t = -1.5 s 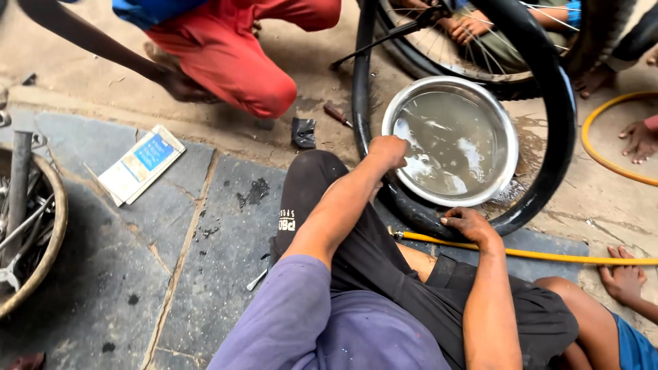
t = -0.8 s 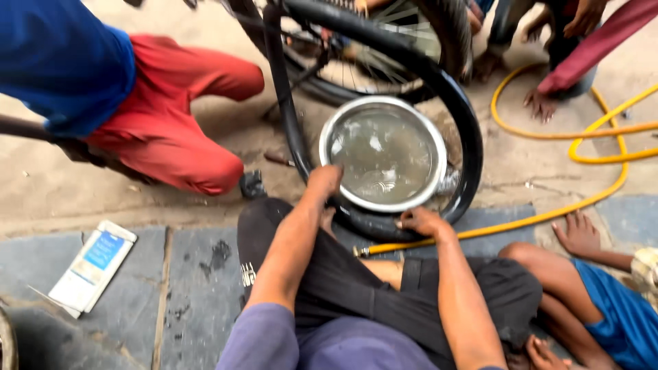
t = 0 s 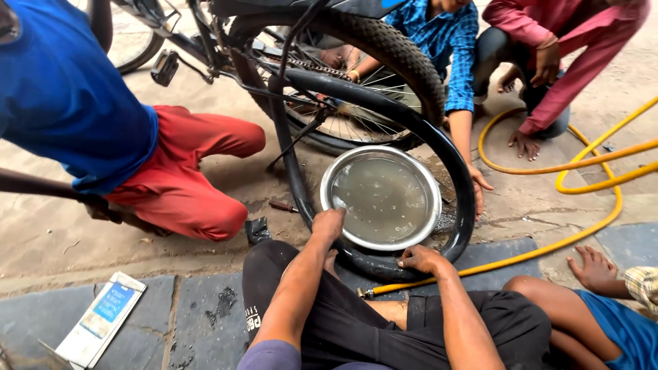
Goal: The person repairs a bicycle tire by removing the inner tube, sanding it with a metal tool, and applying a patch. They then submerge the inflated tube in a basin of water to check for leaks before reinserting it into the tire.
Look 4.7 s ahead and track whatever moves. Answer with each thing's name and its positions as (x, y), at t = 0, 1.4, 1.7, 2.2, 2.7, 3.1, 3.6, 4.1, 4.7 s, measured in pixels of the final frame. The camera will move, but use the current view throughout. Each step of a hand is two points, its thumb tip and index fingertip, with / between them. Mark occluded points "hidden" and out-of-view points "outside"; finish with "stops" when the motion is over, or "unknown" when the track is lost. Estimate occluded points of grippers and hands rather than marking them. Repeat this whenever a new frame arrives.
right hand: (399, 265)/(403, 260) (396, 267)/(399, 262) (395, 267)/(398, 262) (395, 269)/(398, 263) (395, 268)/(398, 262) (394, 267)/(397, 262) (393, 266)/(397, 261) (393, 265)/(397, 261) (375, 280)/(388, 264)

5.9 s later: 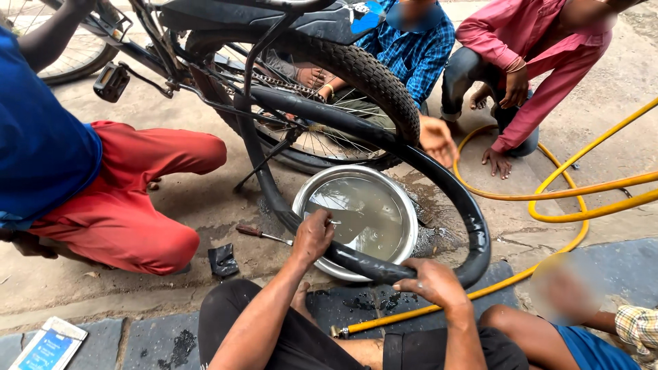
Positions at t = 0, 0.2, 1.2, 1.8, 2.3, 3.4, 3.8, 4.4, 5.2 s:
black bicycle inner tube: (372, 268) (376, 269) (360, 290) (359, 296) (357, 291) (355, 296) stops
left hand: (330, 226)/(328, 216) (338, 235)/(337, 214) (331, 257)/(330, 248) (338, 253)/(332, 249) (331, 252)/(330, 246) (325, 252)/(328, 246) stops
right hand: (394, 291)/(400, 271) (402, 290)/(408, 272) (384, 302)/(391, 283) (384, 306)/(392, 287) stops

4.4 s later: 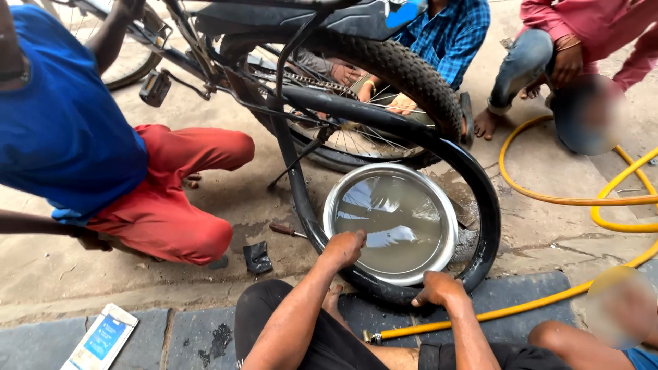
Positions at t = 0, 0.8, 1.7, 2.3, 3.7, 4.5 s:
black bicycle inner tube: (389, 293) (388, 289) (377, 293) (368, 291) (391, 331) (403, 318)
left hand: (356, 246)/(361, 241) (355, 246)/(360, 241) (351, 255)/(352, 250) (353, 259)/(347, 249) (354, 256)/(348, 246) (357, 254)/(351, 243)
right hand: (416, 303)/(427, 283) (415, 300)/(425, 284) (413, 303)/(423, 280) (397, 284)/(407, 279) (454, 229)/(460, 218) (444, 227)/(450, 212)

